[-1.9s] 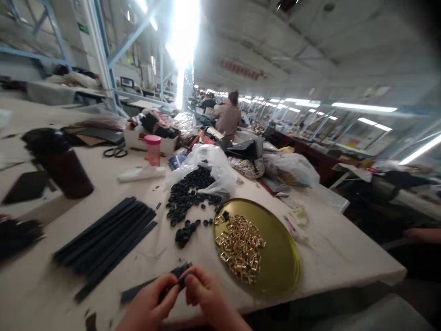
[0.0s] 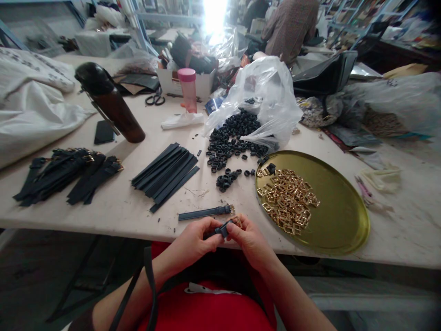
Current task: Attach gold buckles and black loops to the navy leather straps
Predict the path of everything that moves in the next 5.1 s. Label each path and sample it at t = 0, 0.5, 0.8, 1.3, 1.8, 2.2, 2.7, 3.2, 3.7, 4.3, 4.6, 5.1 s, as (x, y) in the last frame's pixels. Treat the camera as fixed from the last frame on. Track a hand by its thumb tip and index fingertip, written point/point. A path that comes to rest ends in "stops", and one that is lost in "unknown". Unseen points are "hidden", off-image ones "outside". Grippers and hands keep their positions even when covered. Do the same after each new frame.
navy leather strap with gold buckle: (219, 231) (222, 245) (219, 241) (210, 227) (199, 220) (196, 224) (185, 226) stops
navy leather strap: hidden hidden hidden hidden hidden (180, 197) (203, 195) (198, 227) (199, 223) (214, 216) stops
black loop: hidden hidden hidden hidden hidden hidden hidden hidden (243, 171) (226, 199) (227, 202) (222, 207)
left hand: (223, 235)/(226, 232) (225, 247)/(228, 237) (222, 246)/(225, 234) (215, 232)/(211, 241) (201, 207)/(202, 206) (189, 192)/(191, 193) (202, 200)/(198, 201) (197, 216)/(200, 215) (211, 207)/(216, 205) (221, 213)/(220, 223) (216, 214)/(213, 223) (218, 217)/(216, 227)
right hand: (228, 224)/(232, 228) (226, 241)/(223, 242) (225, 240)/(222, 240) (221, 225)/(219, 225) (218, 208)/(217, 211) (222, 200)/(221, 208) (222, 202)/(224, 191) (234, 211)/(236, 214) (247, 171)/(245, 174) (228, 198)/(225, 194) (231, 197)/(233, 199) (228, 206)/(227, 208)

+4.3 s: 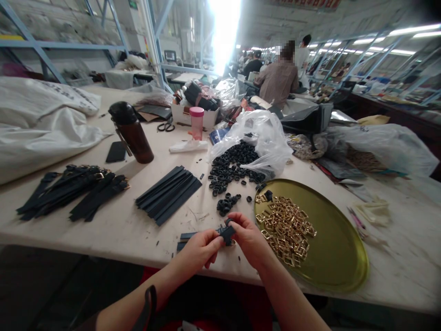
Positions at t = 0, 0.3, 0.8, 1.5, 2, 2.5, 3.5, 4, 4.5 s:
navy leather strap: (216, 241) (215, 237) (216, 241) (221, 236) (227, 245) (224, 229) (217, 248) (223, 247) (220, 255)
gold buckle: hidden hidden hidden hidden hidden (238, 230) (221, 246) (222, 247) (223, 252)
black loop: (228, 223) (229, 227) (224, 232) hidden hidden hidden hidden hidden hidden
left hand: (224, 238)/(221, 249) (218, 239)/(215, 248) (220, 243)/(217, 253) (223, 242)/(224, 245) (228, 249)/(228, 257) (232, 234)/(228, 240) (225, 253)/(224, 260) (228, 250)/(225, 259) (227, 259)/(223, 267)
right hand: (230, 223)/(227, 218) (233, 222)/(234, 225) (230, 231)/(228, 233) (246, 229)/(245, 219) (259, 218)/(261, 215) (240, 230)/(241, 236) (225, 245)/(224, 245) (232, 238)/(228, 245) (226, 254)/(228, 250)

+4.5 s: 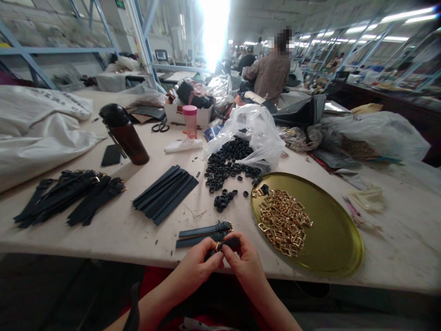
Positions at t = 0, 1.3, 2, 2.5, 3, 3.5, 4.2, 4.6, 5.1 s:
navy leather strap: (216, 249) (211, 235) (212, 232) (211, 239) (209, 240) (209, 248) (214, 252) (215, 252) (217, 256)
gold buckle: (219, 246) hidden hidden hidden (211, 238) (217, 247) (226, 242) (225, 243) hidden
black loop: (245, 194) (244, 187) (222, 224) (221, 227) (220, 239) (217, 258) (215, 252) (216, 251) hidden
left hand: (222, 253)/(220, 261) (218, 240)/(218, 245) (215, 233)/(216, 243) (216, 243)/(221, 241) (213, 243)/(213, 233) (215, 248)/(209, 247) (217, 254)/(213, 254) (215, 255)/(213, 255) (218, 260)/(217, 258)
right hand: (222, 248)/(224, 244) (247, 192)/(242, 194) (225, 220)/(218, 217) (221, 231)/(219, 228) (228, 232)/(219, 241) (216, 251)/(216, 255) (220, 246)/(227, 247) (222, 245)/(220, 246) (221, 254)/(219, 257)

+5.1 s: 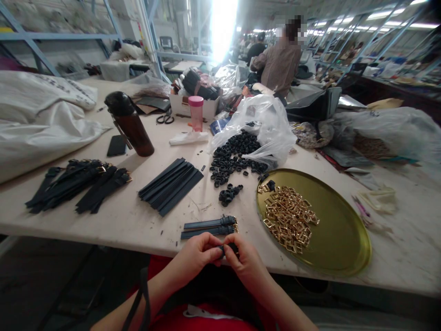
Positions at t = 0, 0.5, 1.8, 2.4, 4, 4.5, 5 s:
navy leather strap with gold buckle: (205, 233) (205, 233) (205, 233) (205, 233) hidden (197, 224) hidden
navy leather strap with gold buckle: (209, 223) (209, 223) (209, 223) (209, 223) hidden (199, 216) hidden
navy leather strap: (223, 249) (222, 247) (223, 258) (221, 251) (219, 233) (199, 220) hidden
left hand: (223, 253)/(222, 251) (222, 250)/(224, 237) (220, 261)/(227, 249) (219, 259)/(224, 250) (220, 244)/(223, 233) (185, 219)/(191, 217) (106, 187)/(100, 174)
right hand: (226, 247)/(224, 250) (227, 242)/(225, 244) (223, 258)/(220, 258) (228, 247)/(219, 245) (228, 232)/(222, 221) (240, 223)/(238, 214) (234, 224)/(232, 217)

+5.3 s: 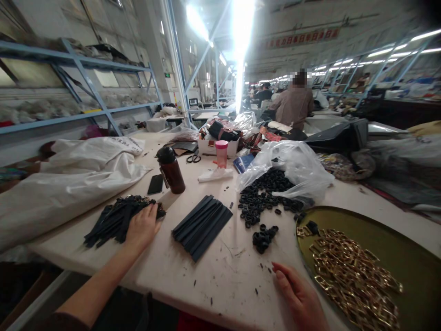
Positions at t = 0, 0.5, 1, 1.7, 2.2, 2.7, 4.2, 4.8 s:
navy leather strap: hidden hidden (225, 262) (252, 282) (274, 286) (280, 300) (261, 292) (265, 293)
black loop: hidden hidden hidden (269, 256) (286, 273) (283, 298) hidden hidden
left hand: (161, 220)/(160, 207) (200, 249)/(198, 254) (233, 243)/(231, 244) (261, 272)/(265, 277) (275, 288)/(281, 303) (282, 304)/(284, 317) (280, 278)/(275, 283) (268, 294)/(267, 313)
right hand: (279, 276)/(273, 267) (280, 276)/(273, 269) (276, 252)/(271, 243) (270, 260)/(273, 263) (292, 272)/(281, 268) (285, 289)/(288, 301) (279, 288)/(284, 296) (286, 283)/(282, 276)

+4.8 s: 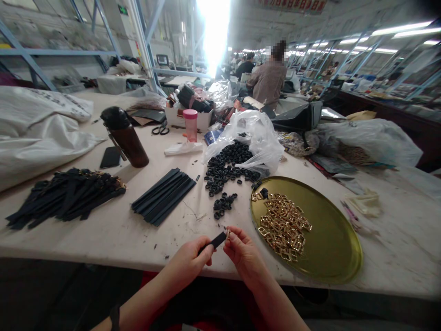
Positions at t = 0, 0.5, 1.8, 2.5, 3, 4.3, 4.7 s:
navy leather strap: (212, 245) (213, 251) (221, 244) (212, 231) (211, 231) (210, 251) (216, 252)
gold buckle: (227, 234) (227, 246) (217, 246) hidden hidden (219, 252) (232, 244)
black loop: hidden hidden hidden (222, 212) (228, 221) (222, 261) (219, 251)
left hand: (214, 245)/(212, 258) (222, 254)/(220, 265) (220, 246)/(216, 257) (215, 235)/(215, 225) (216, 230)/(214, 239) (216, 250)/(210, 249) (219, 256)/(217, 255)
right hand: (230, 234)/(229, 230) (227, 235)/(227, 239) (225, 239)/(223, 247) (223, 214)/(220, 216) (227, 223)/(228, 222) (219, 250)/(218, 256) (223, 244)/(230, 245)

